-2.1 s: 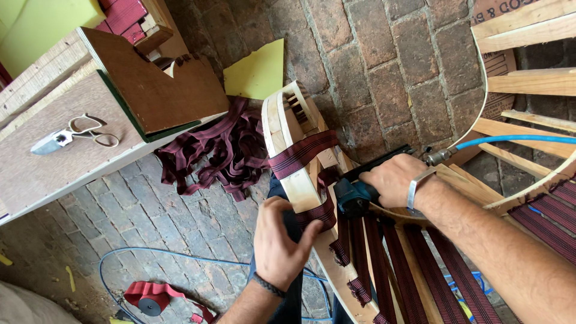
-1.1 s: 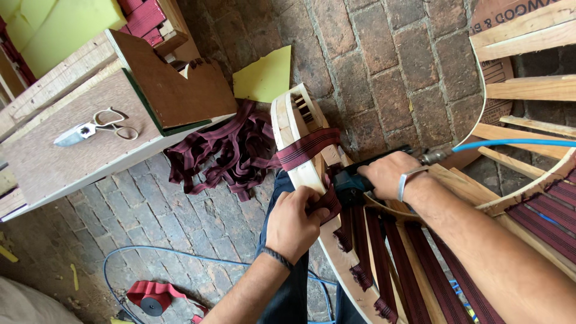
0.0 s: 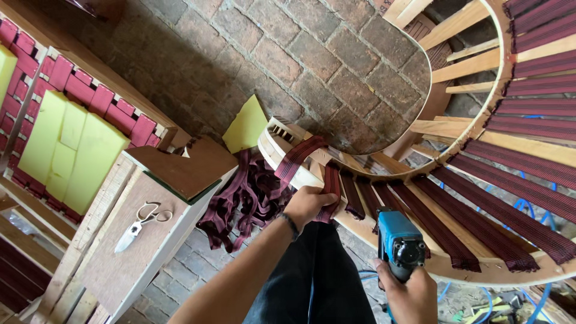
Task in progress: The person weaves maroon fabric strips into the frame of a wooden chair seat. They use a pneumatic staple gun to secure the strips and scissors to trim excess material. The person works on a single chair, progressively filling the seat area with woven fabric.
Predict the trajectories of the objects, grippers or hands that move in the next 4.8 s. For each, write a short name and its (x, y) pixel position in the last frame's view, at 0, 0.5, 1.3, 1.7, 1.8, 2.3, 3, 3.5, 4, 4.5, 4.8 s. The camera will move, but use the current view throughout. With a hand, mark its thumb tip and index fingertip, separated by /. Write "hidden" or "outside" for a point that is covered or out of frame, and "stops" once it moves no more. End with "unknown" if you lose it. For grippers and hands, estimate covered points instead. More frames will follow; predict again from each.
blue pneumatic staple gun: (400, 241) (369, 230) (350, 242) (317, 240) (305, 240) (304, 229) (326, 239) (311, 243) (384, 271) outside outside
maroon webbing strip: (330, 191) (333, 186) (302, 207) (307, 200) (306, 201) (320, 193) (314, 193) (274, 146) (279, 165) outside outside
left hand: (335, 196)/(334, 202) (339, 181)/(341, 189) (294, 238)/(280, 259) (297, 225)/(288, 238) (300, 225)/(291, 237) (299, 227)/(298, 232) (308, 214)/(300, 224) (268, 151)/(256, 135) (263, 167)/(263, 156) outside outside
right hand: (377, 261)/(385, 268) (353, 245)/(366, 236) (324, 248)/(321, 257) (299, 246)/(308, 249) (292, 246)/(303, 242) (289, 238)/(301, 233) (304, 246)/(318, 244) (294, 254)/(312, 244) (366, 284)/(357, 248) outside outside

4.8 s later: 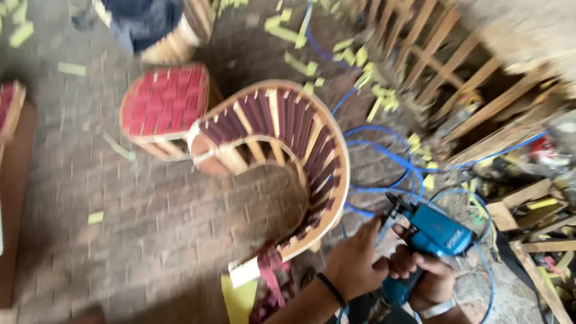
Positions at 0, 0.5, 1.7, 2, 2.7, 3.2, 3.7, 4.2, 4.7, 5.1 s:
blue pneumatic staple gun: (423, 241) outside outside outside hidden outside outside (367, 111) (261, 100) (231, 145)
maroon webbing strip: (269, 265) (269, 265) (269, 265) (269, 265) (269, 265) (269, 265) (269, 265) (269, 265) (269, 265) (230, 179)
left hand: (387, 262)/(379, 213) outside/(570, 307) (523, 241)/(527, 233) outside unknown
right hand: (421, 254)/(396, 229) outside outside outside unknown

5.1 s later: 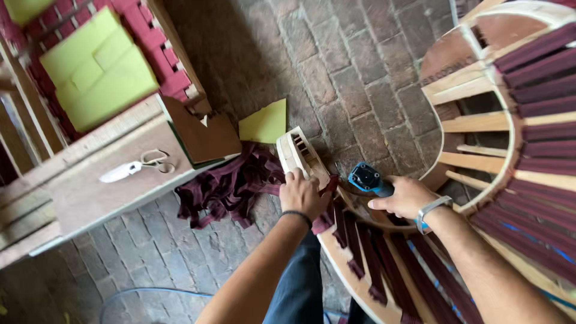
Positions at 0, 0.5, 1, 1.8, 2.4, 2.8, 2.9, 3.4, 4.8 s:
blue pneumatic staple gun: (370, 181) (333, 156) (329, 158) (328, 152) (328, 155) (348, 181) (342, 183) (335, 178) (334, 183)
maroon webbing strip: (326, 194) (305, 190) (298, 215) (322, 182) (323, 175) (320, 169) (320, 168) (318, 171) (316, 177)
left hand: (331, 195)/(316, 190) (283, 205)/(284, 205) (264, 243)/(267, 243) (321, 172)/(316, 166) (313, 204)/(315, 182) (321, 191)/(311, 182) (322, 191)/(312, 182) (324, 198)/(314, 185) (316, 187)/(317, 167)
right hand: (375, 212)/(389, 203) (336, 178)/(342, 171) (330, 178)/(342, 162) (328, 175)/(342, 158) (337, 171)/(342, 159) (373, 176)/(350, 167) (369, 179)/(341, 168) (359, 178)/(337, 169) (357, 186)/(346, 179)

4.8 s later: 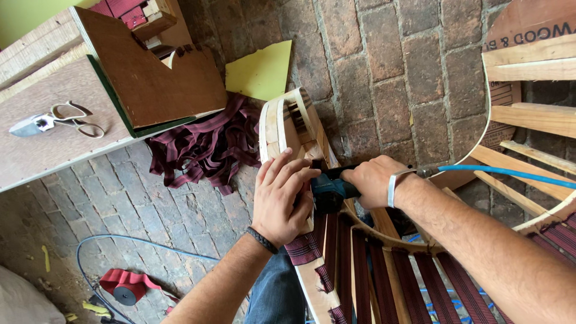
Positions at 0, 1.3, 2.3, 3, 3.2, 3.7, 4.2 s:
blue pneumatic staple gun: (335, 187) (392, 322) outside outside outside outside outside
maroon webbing strip: (311, 187) (312, 225) outside stops
left hand: (307, 199)/(316, 172) (342, 208)/(326, 181) outside outside outside outside outside
right hand: (365, 200)/(353, 185) outside/(408, 295) outside outside outside outside unknown

